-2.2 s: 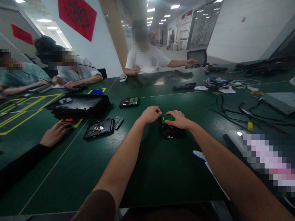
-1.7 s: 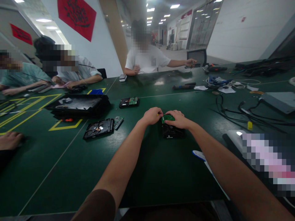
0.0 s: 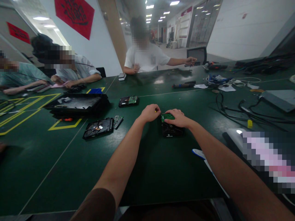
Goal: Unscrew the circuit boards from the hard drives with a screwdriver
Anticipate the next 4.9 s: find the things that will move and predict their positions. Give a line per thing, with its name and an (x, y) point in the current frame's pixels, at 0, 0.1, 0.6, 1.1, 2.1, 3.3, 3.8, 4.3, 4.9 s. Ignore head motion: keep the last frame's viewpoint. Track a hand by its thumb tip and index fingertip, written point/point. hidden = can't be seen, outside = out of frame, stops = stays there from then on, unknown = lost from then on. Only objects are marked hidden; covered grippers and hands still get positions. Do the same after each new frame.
small black and yellow screwdriver: (157, 109) (155, 105) (155, 97) stops
left hand: (160, 111)/(160, 112) (159, 107)/(158, 107) (160, 100)/(158, 96) (158, 99)/(156, 92) (159, 99)/(157, 92) (161, 102)/(160, 95) (162, 101)/(161, 94) (163, 97)/(162, 95) (162, 97)/(161, 93)

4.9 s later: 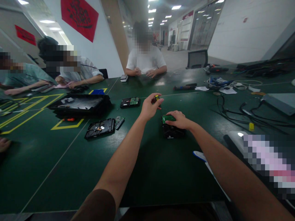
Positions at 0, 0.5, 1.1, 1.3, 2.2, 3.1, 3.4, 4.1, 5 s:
small black and yellow screwdriver: (157, 99) (158, 100) (160, 105) stops

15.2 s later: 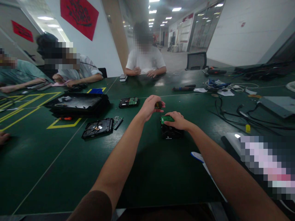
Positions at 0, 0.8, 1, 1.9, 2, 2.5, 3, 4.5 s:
left hand: (161, 99)/(161, 99) (161, 99)/(163, 101) (161, 98)/(163, 100) (160, 98)/(162, 101) (159, 98)/(162, 101) (159, 99)/(162, 101) (160, 98)/(161, 100) (168, 100)/(162, 101)

